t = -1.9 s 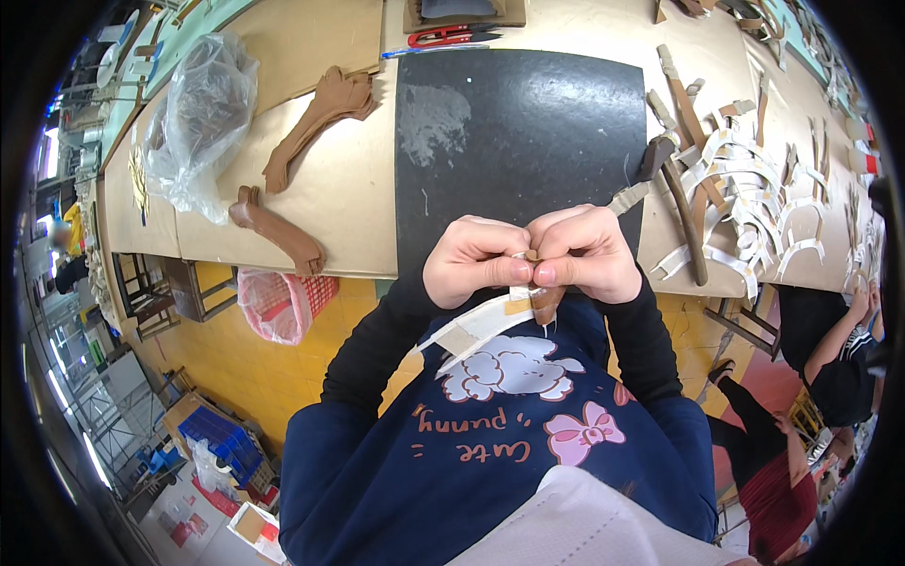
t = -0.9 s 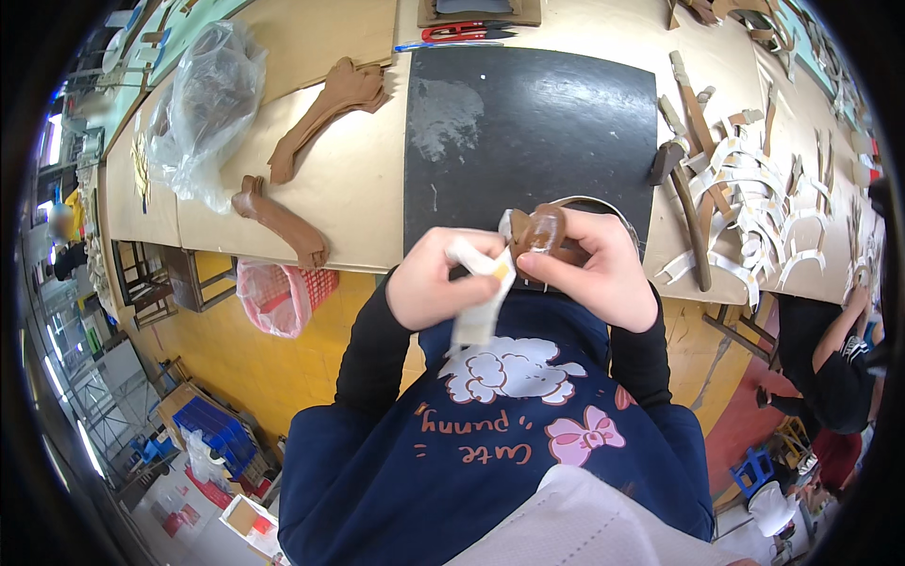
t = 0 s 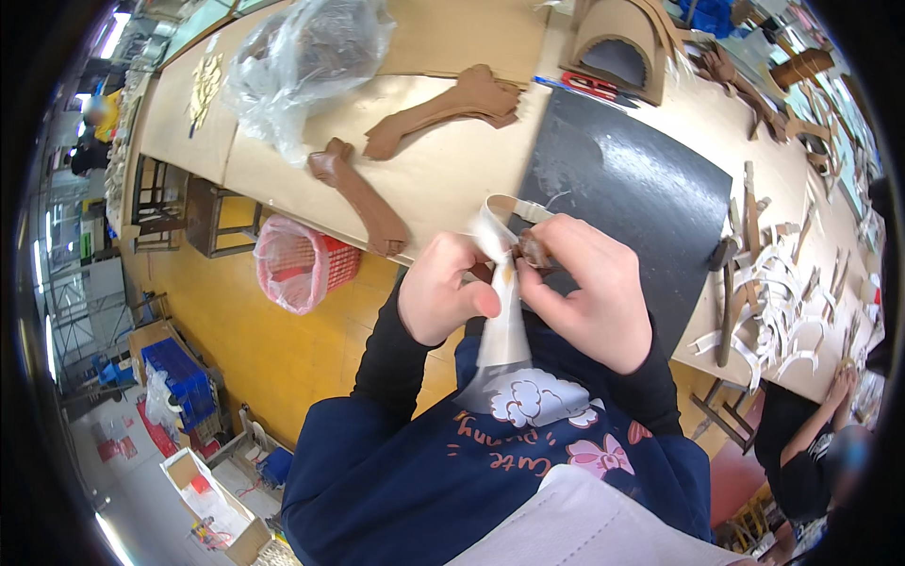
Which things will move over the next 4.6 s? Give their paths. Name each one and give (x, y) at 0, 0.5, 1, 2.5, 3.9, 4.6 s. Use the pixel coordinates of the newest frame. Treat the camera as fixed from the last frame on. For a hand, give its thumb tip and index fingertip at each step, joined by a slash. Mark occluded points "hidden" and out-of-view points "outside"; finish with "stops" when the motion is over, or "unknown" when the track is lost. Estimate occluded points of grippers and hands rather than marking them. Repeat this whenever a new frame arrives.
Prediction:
white sandal strap with brown leather lining: (506, 266) (576, 275) (628, 269) (611, 260) stops
left hand: (514, 284)/(501, 281) (574, 278)/(569, 298) (639, 275)/(618, 283) (608, 270)/(621, 247) (603, 283)/(634, 269) (597, 288)/(626, 267)
right hand: (526, 267)/(534, 247) (610, 278)/(604, 265) (657, 275)/(661, 288) (652, 291)/(650, 271) (643, 273)/(646, 281) (657, 280)/(662, 286)

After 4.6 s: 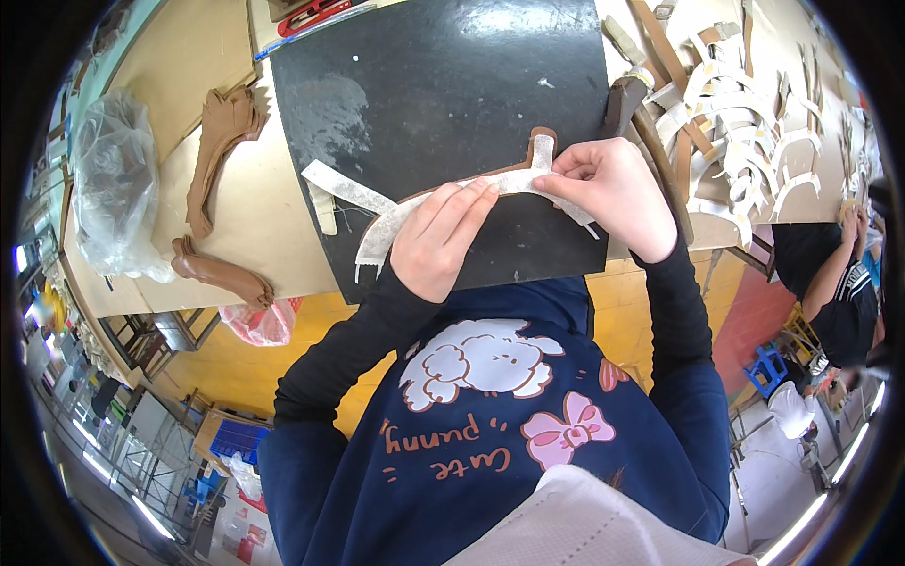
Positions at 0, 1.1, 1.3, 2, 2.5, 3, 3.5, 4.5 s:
white sandal strap with brown leather lining: (464, 188) (460, 195) (462, 188) (466, 186) (468, 185) (477, 188) (475, 185) (540, 174)
left hand: (466, 227)/(488, 187) (470, 229)/(508, 191) (482, 223)/(516, 182) (479, 217)/(520, 177) (483, 215)/(532, 174) (509, 196)/(535, 167) (510, 183)/(526, 152) (502, 192)/(529, 122)
right hand: (540, 182)/(557, 179) (541, 182)/(554, 186) (543, 183)/(552, 185) (571, 184)/(579, 190) (573, 179)/(586, 187) (576, 192)/(560, 166) (558, 196)/(540, 142) (540, 191)/(511, 132)

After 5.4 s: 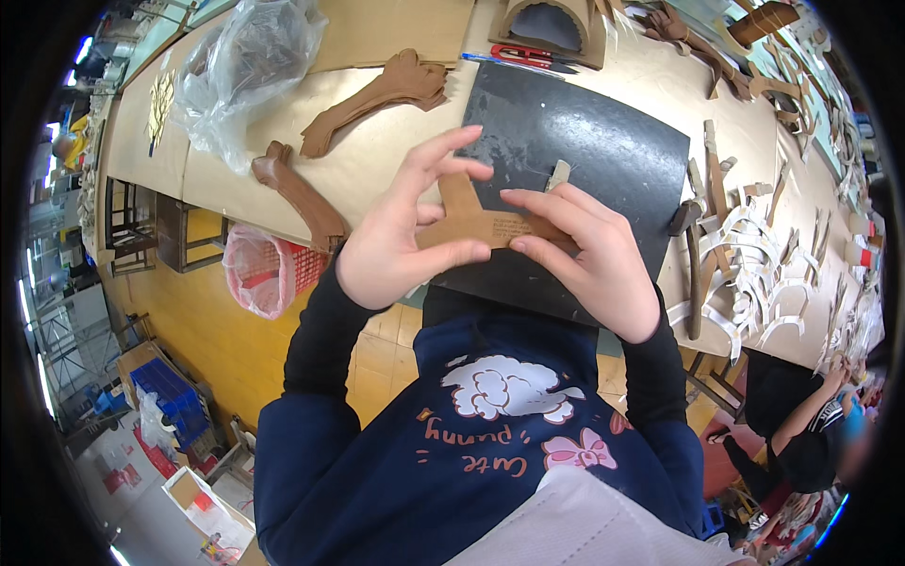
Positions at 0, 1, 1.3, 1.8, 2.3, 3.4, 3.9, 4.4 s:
white sandal strap with brown leather lining: (502, 229) (544, 243) (546, 246) (561, 226) (592, 204) (583, 290) (557, 326) (558, 327)
left hand: (483, 250)/(489, 155) (514, 254)/(531, 219) (513, 257)/(528, 225) (472, 164)/(494, 102) (579, 214)/(582, 185) (541, 289)/(563, 279) (520, 320)/(536, 320) (520, 322)/(537, 318)
right hand: (526, 244)/(515, 197) (564, 261)/(569, 222) (563, 264)/(567, 228) (598, 225)/(587, 218) (614, 216)/(609, 203) (596, 287)/(611, 279) (572, 336)/(579, 320) (567, 336)/(578, 323)

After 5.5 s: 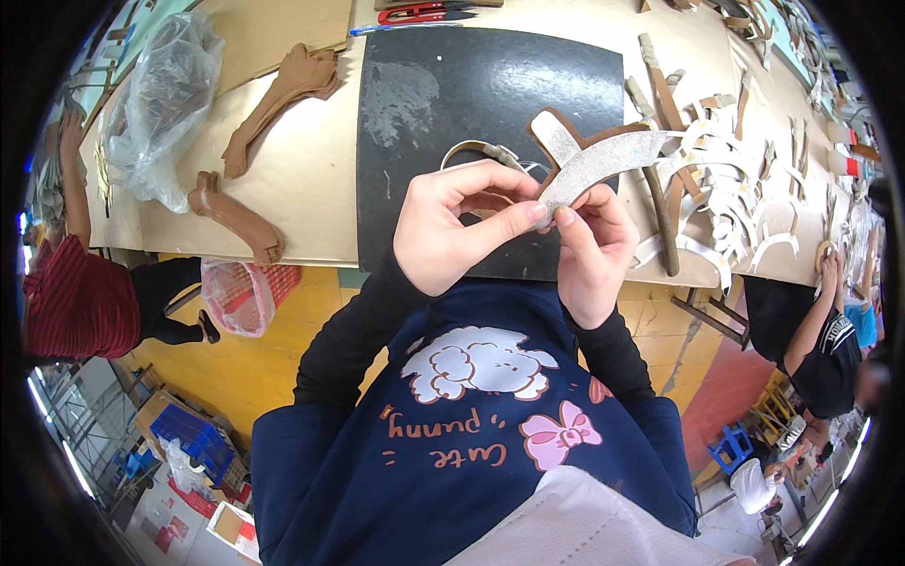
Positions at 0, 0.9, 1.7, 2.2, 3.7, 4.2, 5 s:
white sandal strap with brown leather lining: (554, 201) (510, 282) (502, 297) (523, 186) (475, 175) (488, 202) (483, 197)
left hand: (534, 210)/(536, 195) (463, 281)/(489, 275) (453, 303)/(477, 300) (488, 208)/(496, 178) (517, 221)/(522, 222) (488, 215)/(492, 224) (525, 230)/(512, 229)
right hand: (557, 213)/(562, 203) (526, 277)/(532, 279) (532, 309)/(522, 302) (599, 193)/(597, 157) (567, 221)/(562, 218) (555, 229)/(563, 177) (566, 220)/(561, 196)

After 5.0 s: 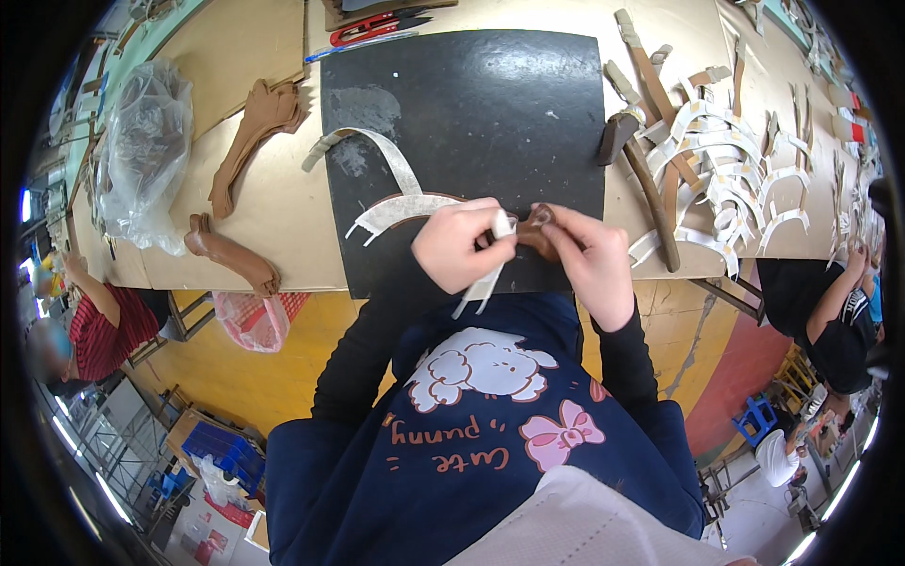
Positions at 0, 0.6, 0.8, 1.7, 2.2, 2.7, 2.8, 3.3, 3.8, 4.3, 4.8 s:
left hand: (510, 242)/(497, 242) (469, 230)/(471, 239) (476, 217)/(481, 207) (482, 214)/(475, 196) (480, 224)/(468, 207) (475, 222)/(465, 209) (470, 219)/(457, 208) (457, 214)/(439, 212) (466, 231)/(483, 203) (463, 249)/(488, 210) (466, 250)/(494, 213)
right hand: (553, 226)/(546, 201) (534, 234)/(535, 205) (522, 237)/(523, 199) (537, 227)/(536, 198) (536, 254)/(520, 243) (511, 228)/(513, 221) (509, 222)/(515, 223) (503, 213)/(515, 223) (503, 211)/(519, 219) (526, 215)/(544, 236) (526, 212)/(545, 235)

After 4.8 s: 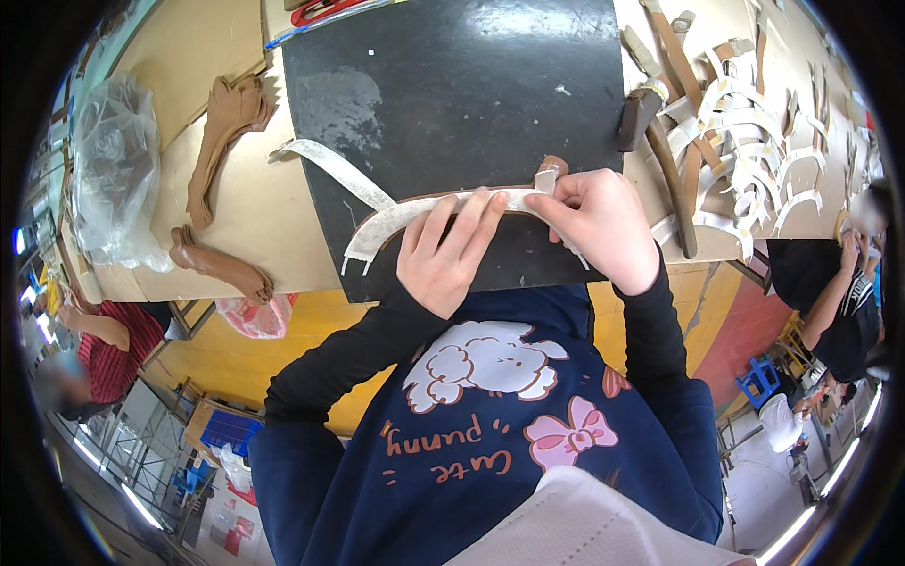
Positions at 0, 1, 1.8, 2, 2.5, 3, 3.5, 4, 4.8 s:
white sandal strap with brown leather lining: (458, 201) (470, 198) (465, 203) (465, 196) (461, 199) (465, 197) (469, 203) (533, 230) (418, 245)
left hand: (467, 240)/(497, 200) (482, 235)/(506, 194) (491, 248)/(519, 202) (494, 239)/(520, 197) (497, 242)/(520, 197) (502, 215)/(515, 189) (505, 213)/(511, 166) (524, 224)/(552, 158) (343, 279)/(264, 216)
right hand: (533, 198)/(554, 221) (562, 212)/(561, 225) (563, 215)/(587, 244) (570, 217)/(602, 246) (549, 217)/(541, 183) (561, 213)/(559, 173) (621, 223)/(616, 203) (669, 188)/(675, 128) (454, 263)/(427, 220)

